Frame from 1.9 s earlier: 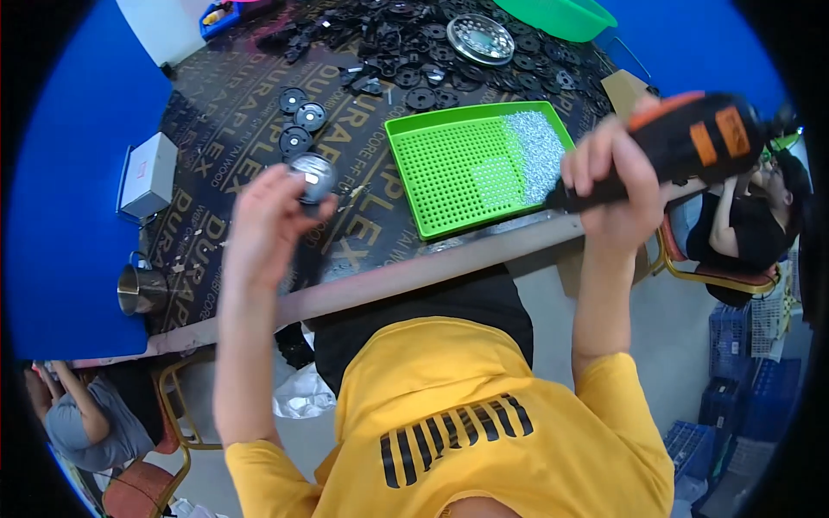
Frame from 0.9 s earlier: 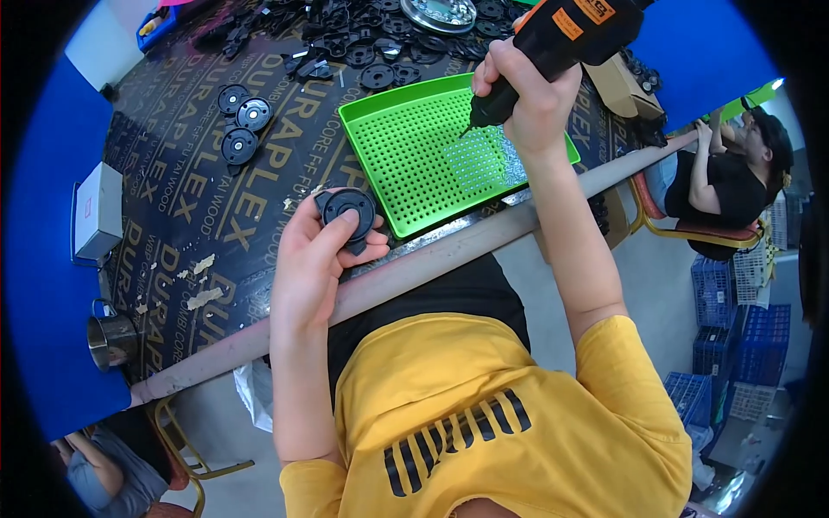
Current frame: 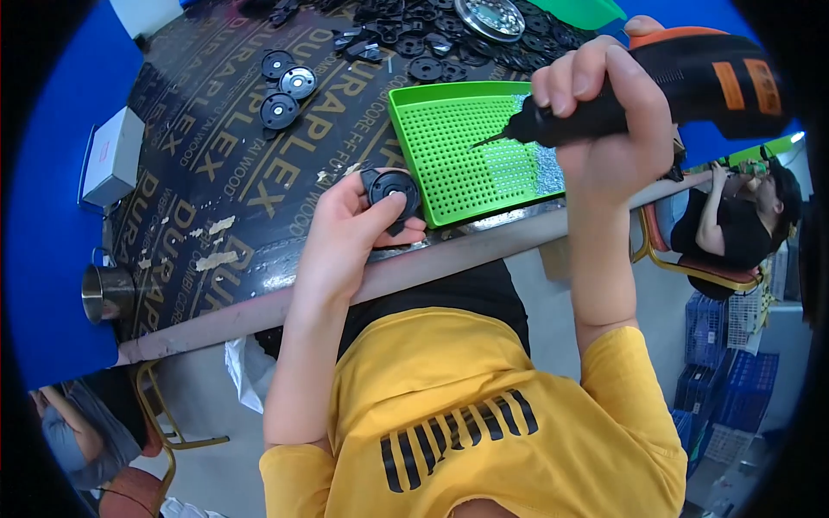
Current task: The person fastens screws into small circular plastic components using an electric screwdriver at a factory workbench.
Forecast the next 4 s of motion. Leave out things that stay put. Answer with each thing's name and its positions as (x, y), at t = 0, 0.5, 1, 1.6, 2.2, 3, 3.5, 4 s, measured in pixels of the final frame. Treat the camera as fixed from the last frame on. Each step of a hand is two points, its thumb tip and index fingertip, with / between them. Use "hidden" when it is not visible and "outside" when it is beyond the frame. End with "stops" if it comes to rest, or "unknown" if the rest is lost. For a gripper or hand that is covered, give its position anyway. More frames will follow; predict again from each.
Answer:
black and orange electric screwdriver: (661, 88) (572, 60) (531, 61) (619, 60) (612, 70) (633, 89) (576, 64) (497, 53)
round black plastic component: (394, 196) (396, 196) (394, 200) (379, 186) (381, 189) (387, 188) (389, 188) (381, 188)
left hand: (402, 194)/(403, 184) (405, 193)/(405, 190) (403, 193)/(403, 193) (389, 185)/(392, 175) (350, 168)/(386, 166) (360, 167)/(396, 170) (362, 165)/(398, 169) (355, 169)/(389, 170)
right hand: (627, 70)/(621, 17) (462, 72)/(470, 2) (391, 113)/(418, 49) (550, 54)/(553, 51) (557, 63)/(577, 53) (564, 64)/(538, 66) (475, 68)/(477, 16) (401, 88)/(409, 75)

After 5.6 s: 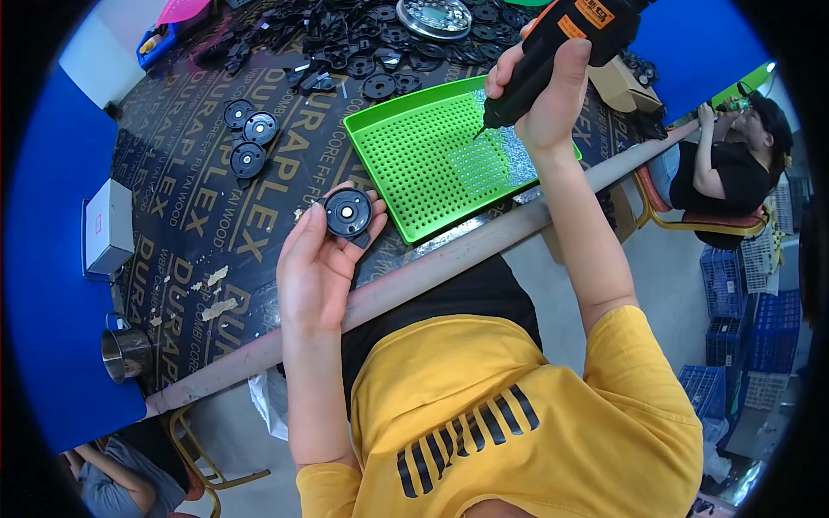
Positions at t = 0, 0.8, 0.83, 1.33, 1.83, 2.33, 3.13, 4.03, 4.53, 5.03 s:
black and orange electric screwdriver: (557, 49) (574, 47) (579, 45) (516, 83) (455, 107) (454, 118) (640, 180) (632, 135) (568, 29) (560, 30)
round black plastic component: (247, 159) (247, 159) (247, 159) (247, 159) (247, 159) (247, 159) (247, 159) (244, 166) (336, 215) (350, 222)
left hand: (315, 205)/(348, 188) (319, 202)/(351, 188) (320, 202)/(352, 188) (324, 200)/(357, 188) (324, 200)/(355, 189) (328, 201)/(359, 191) (295, 376)/(291, 369) (241, 165)/(224, 172) (334, 212)/(343, 207) (349, 219)/(356, 209)
right hand: (593, 53)/(522, 33) (603, 48)/(528, 25) (615, 48)/(533, 21) (668, 143)/(420, 41) (522, 153)/(341, 103) (478, 164)/(335, 138) (579, 243)/(588, 144) (565, 156)/(573, 106) (513, 43)/(524, 30) (512, 36)/(525, 36)

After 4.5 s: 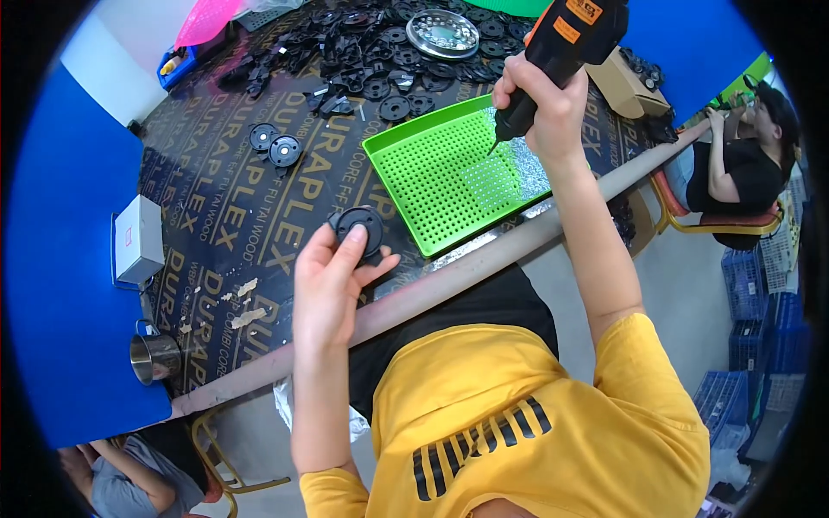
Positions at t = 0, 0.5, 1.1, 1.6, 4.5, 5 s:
black and orange electric screwdriver: (563, 45) (557, 47) (556, 49) (558, 54) (440, 89) (453, 104)
round black plastic component: (359, 231) (371, 237) (373, 239) (379, 240) (387, 236) (385, 236)
left hand: (357, 228)/(365, 223) (371, 235)/(378, 225) (372, 237)/(380, 222) (377, 237)/(384, 222) (386, 234)/(391, 223) (384, 232)/(389, 223)
right hand: (513, 64)/(523, 50) (512, 57)/(525, 55) (507, 67)/(520, 62) (509, 72)/(522, 55) (355, 160)/(340, 90) (358, 170)/(342, 96)

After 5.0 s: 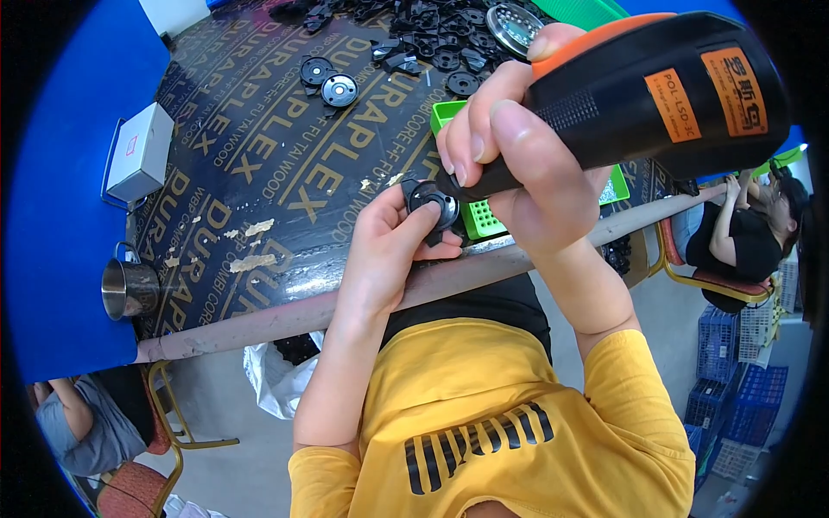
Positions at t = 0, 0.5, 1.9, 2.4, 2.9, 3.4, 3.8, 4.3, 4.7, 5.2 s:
black and orange electric screwdriver: (632, 104) (613, 98) (660, 102) (652, 100) (660, 104) (658, 145) (632, 139) (621, 142) (624, 136) (664, 110)
left hand: (437, 202)/(442, 194) (437, 202)/(441, 195) (418, 191)/(434, 190) (398, 189)/(427, 187) (406, 188)/(432, 188) (411, 186)/(438, 185) (415, 187)/(442, 184) (412, 188)/(439, 191) stops
right hand: (502, 121)/(517, 41) (477, 127)/(499, 44) (614, 92)/(624, 85) (607, 92)/(620, 87) (618, 93)/(631, 85) (562, 146)/(584, 75) (498, 152)/(530, 80) (466, 167)/(499, 103) (477, 149)/(518, 86) (622, 101)/(629, 103)

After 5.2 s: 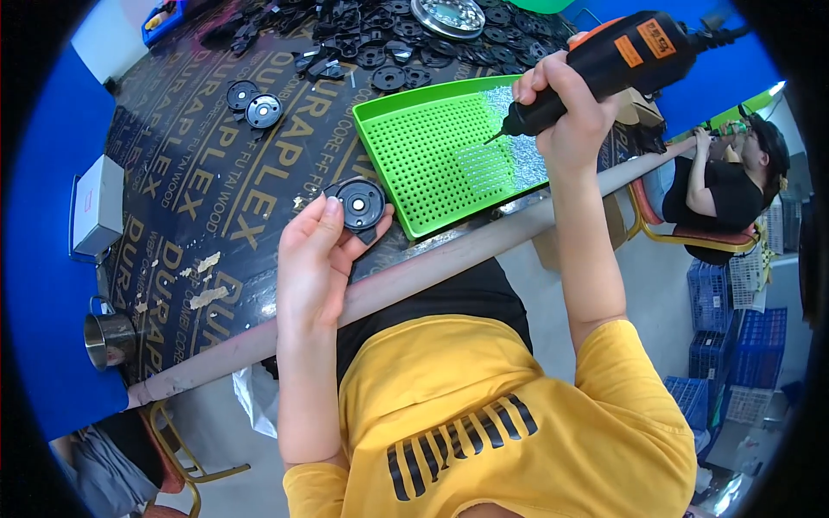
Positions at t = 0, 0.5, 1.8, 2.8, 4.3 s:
black and orange electric screwdriver: (604, 65) (577, 65) (554, 66) (536, 77) (634, 164)
left hand: (335, 196)/(363, 190) (332, 197)/(360, 189) (341, 196)/(368, 189) (342, 199)/(368, 194) (202, 139)/(205, 141)
right hand: (552, 63)/(562, 65) (513, 70)/(512, 85) (409, 124)/(452, 42) (381, 135)/(394, 81) (643, 208)/(588, 140)

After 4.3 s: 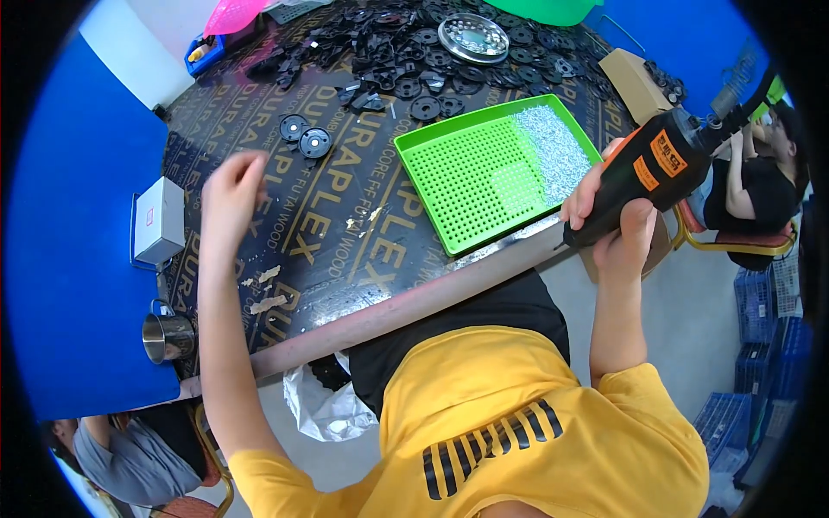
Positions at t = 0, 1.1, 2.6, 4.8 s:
black and orange electric screwdriver: (641, 175) (560, 77) (490, 111) (560, 88)
round black plastic component: (294, 128) (400, 228) (420, 234) (403, 235)
left hand: (265, 163)/(268, 164) (399, 226)/(406, 220) (420, 231)/(424, 222) (405, 230)/(412, 222)
right hand: (646, 216)/(602, 156) (579, 56)/(535, 57) (618, 66)/(456, 34) (626, 109)/(564, 78)

